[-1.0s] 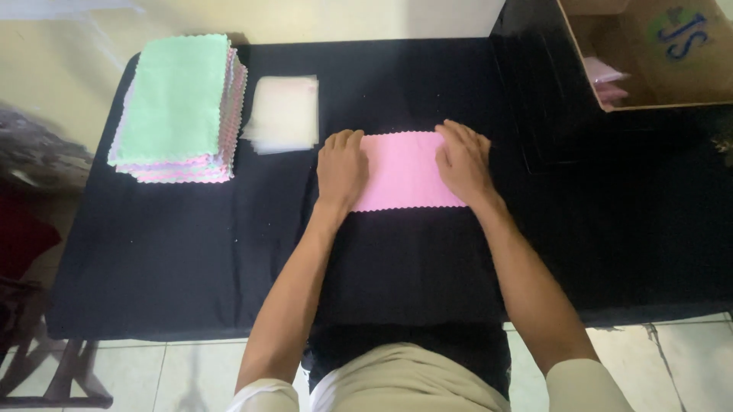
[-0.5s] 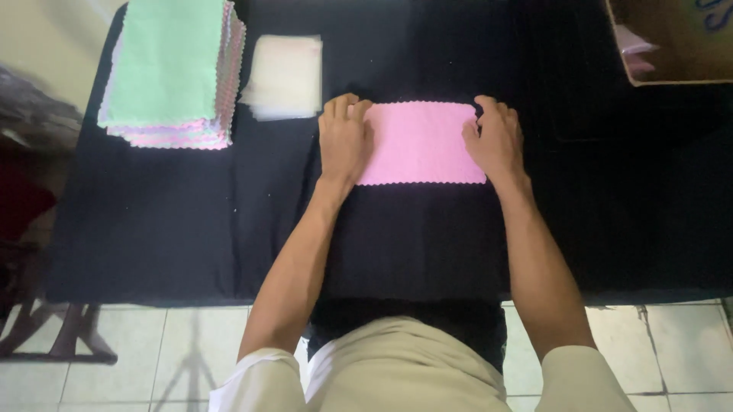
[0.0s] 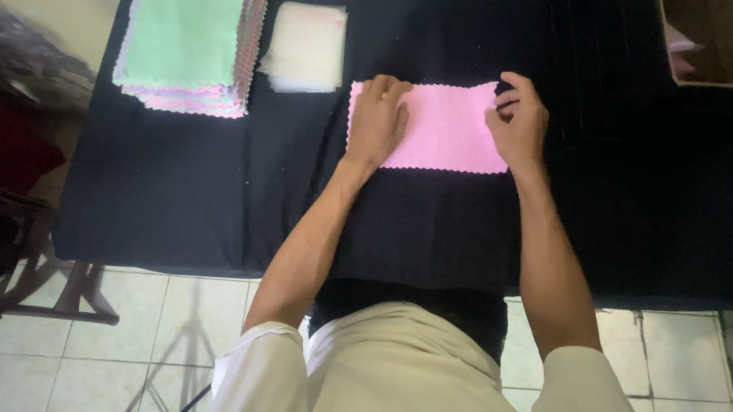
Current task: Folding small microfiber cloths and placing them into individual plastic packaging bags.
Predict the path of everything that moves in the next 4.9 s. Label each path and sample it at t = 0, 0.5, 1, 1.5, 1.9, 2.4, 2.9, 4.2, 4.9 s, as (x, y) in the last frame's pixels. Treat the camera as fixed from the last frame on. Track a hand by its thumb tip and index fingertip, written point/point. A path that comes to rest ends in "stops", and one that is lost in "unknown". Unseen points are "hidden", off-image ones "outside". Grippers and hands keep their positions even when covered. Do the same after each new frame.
pink microfiber cloth: (433, 127) (433, 128) (432, 110) (448, 93) (433, 133) (426, 136) (420, 131) stops
left hand: (403, 103)/(411, 88) (397, 99)/(407, 87) (386, 71)/(389, 60) (403, 36)/(411, 27) (386, 84)/(394, 74) (453, 81)/(442, 73) (433, 94)/(436, 76) (411, 92)/(414, 77) (421, 93)/(422, 75)
right hand: (490, 111)/(501, 77) (498, 111)/(505, 79) (512, 85)/(512, 73) (544, 63)/(538, 52) (501, 100)/(502, 94) (469, 95)/(464, 82) (463, 164)/(456, 156) (442, 170)/(441, 172) (443, 169)/(441, 172)

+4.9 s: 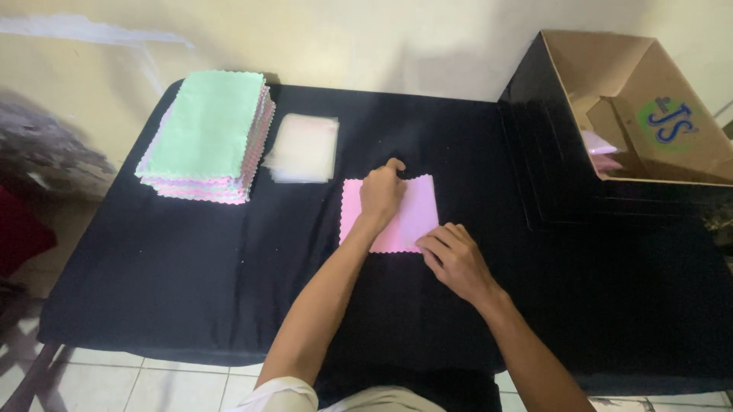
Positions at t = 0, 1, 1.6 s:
left hand: (400, 184)/(400, 170) (432, 207)/(427, 193) (433, 257)/(436, 237)
right hand: (421, 249)/(419, 251) (424, 250)/(424, 251) (450, 215)/(445, 206)

